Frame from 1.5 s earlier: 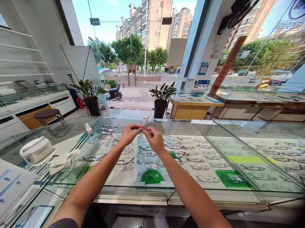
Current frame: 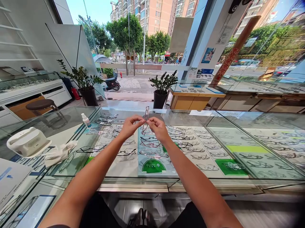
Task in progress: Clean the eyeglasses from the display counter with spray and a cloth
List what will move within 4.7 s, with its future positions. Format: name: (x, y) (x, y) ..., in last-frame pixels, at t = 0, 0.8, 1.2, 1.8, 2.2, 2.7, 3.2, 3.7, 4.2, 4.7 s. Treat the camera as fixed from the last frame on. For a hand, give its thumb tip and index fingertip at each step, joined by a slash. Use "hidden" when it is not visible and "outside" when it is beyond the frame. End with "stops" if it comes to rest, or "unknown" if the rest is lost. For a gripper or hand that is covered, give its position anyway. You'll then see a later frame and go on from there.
left hand: (145, 121)/(144, 123) (144, 118)/(143, 121) (147, 121)/(146, 123) (139, 114)/(138, 116) (145, 121)/(145, 123) (148, 123)/(147, 125) (149, 123)/(148, 126) (149, 123)/(148, 125) (148, 123)/(148, 125) (146, 121)/(146, 122)
right hand: (147, 121)/(148, 124) (153, 116)/(153, 119) (153, 117)/(158, 114) (154, 123)/(156, 113) (145, 126)/(143, 124) (145, 124)/(144, 126) (144, 122)/(145, 123) (144, 122)/(145, 122) (144, 123)/(145, 123) (145, 124)/(143, 119)

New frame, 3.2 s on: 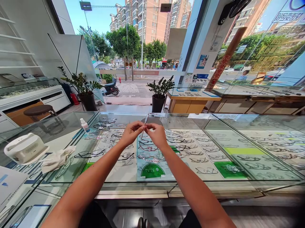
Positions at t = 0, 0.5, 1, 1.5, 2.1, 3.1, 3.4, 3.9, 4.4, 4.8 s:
thin metal-framed eyeglasses: (145, 125) (145, 125) (145, 124) (144, 122) (148, 120) (152, 117) (145, 120) (138, 129) (137, 131) (143, 124)
small spray bottle: (84, 125) (84, 125) (84, 125) (84, 125) (84, 125) (98, 113) (122, 124) (125, 129) (128, 131) (131, 134)
left hand: (146, 127)/(145, 129) (146, 127)/(146, 129) (145, 127)/(145, 129) (144, 124)/(144, 125) (106, 115)/(104, 116) (106, 115)/(104, 113) (117, 109)/(125, 124) (124, 119)/(127, 132) (131, 122)/(128, 135) (138, 130)/(129, 139)
right hand: (142, 126)/(143, 127) (142, 126)/(143, 126) (141, 126)/(143, 127) (142, 127)/(141, 123) (143, 126)/(142, 123) (146, 124)/(145, 124) (142, 124)/(140, 126) (138, 131)/(136, 135) (135, 134)/(134, 139) (142, 127)/(138, 131)

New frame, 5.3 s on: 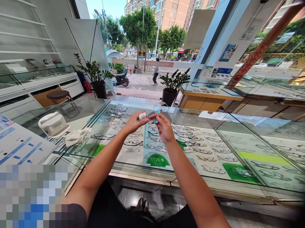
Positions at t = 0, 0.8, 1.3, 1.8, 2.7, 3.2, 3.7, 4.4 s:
thin metal-framed eyeglasses: (157, 117) (156, 116) (155, 117) (156, 116) (163, 113) (169, 111) (162, 115) (159, 113)
small spray bottle: (142, 117) (86, 111) stops
beige cleaning cloth: (77, 137) (77, 137) (77, 137) (80, 135) (96, 109) (153, 116) (155, 126) (154, 126)
left hand: (150, 118)/(145, 121) (94, 114)/(91, 112) (92, 118)/(88, 116) (85, 117)/(82, 115) (98, 84)/(99, 87) (151, 100)/(148, 109) (154, 115)/(155, 121) (162, 124)/(159, 127)
right hand: (156, 116)/(152, 118) (157, 117)/(154, 117) (155, 117)/(153, 118) (156, 117)/(153, 118) (163, 114)/(161, 115) (171, 112)/(168, 114) (164, 113)/(160, 116) (159, 116)/(156, 119)

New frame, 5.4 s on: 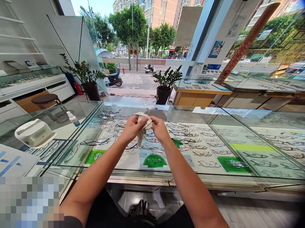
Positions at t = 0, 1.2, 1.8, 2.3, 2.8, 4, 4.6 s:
thin metal-framed eyeglasses: (148, 114) (147, 112) (146, 112) (146, 111) (146, 112) (145, 119) (140, 116)
beige cleaning cloth: (143, 125) (141, 124) (140, 124) (140, 124) (140, 123) (140, 121) (138, 122)
left hand: (148, 118)/(148, 121) (146, 118)/(144, 119) (144, 116)/(144, 118) (143, 116)/(143, 119) (145, 116)/(144, 118) (140, 112)/(143, 117) (141, 112)/(140, 114)

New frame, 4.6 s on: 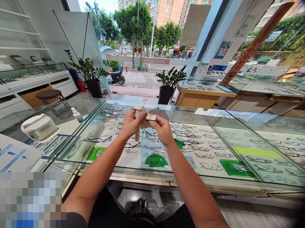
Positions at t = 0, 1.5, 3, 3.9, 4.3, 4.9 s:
thin metal-framed eyeglasses: (145, 115) (145, 113) (144, 115) (160, 113) (155, 107) (144, 70)
beige cleaning cloth: (142, 120) (142, 120) (140, 120) (127, 120) (136, 105) (107, 85)
left hand: (147, 111)/(145, 113) (146, 112)/(145, 112) (135, 105)/(139, 110) (151, 93)/(155, 89) (154, 113)/(159, 90) (135, 81)/(120, 59)
right hand: (149, 120)/(145, 117) (154, 118)/(155, 115) (149, 120)/(149, 122) (167, 115)/(166, 116) (162, 108)/(162, 111) (161, 85)/(177, 55)

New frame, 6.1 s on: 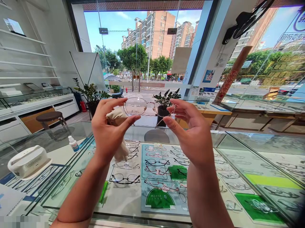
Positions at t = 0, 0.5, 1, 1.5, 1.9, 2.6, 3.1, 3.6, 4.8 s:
beige cleaning cloth: (118, 127) (121, 124) (121, 124) (124, 123) (125, 122) (123, 119) (124, 118) (129, 120) (127, 120)
left hand: (139, 115)/(128, 100) (141, 113)/(129, 100) (141, 112)/(129, 99) (142, 111)/(129, 101) (141, 111)/(130, 100) (140, 111)/(126, 96) (140, 111)/(123, 96) (144, 112)/(132, 99) (140, 114)/(128, 97)
right hand: (164, 117)/(170, 100) (164, 115)/(169, 101) (164, 113)/(171, 100) (163, 112)/(173, 99) (163, 113)/(173, 98) (173, 104)/(169, 102) (172, 106)/(170, 102) (173, 104)/(171, 103) (171, 107)/(168, 101)

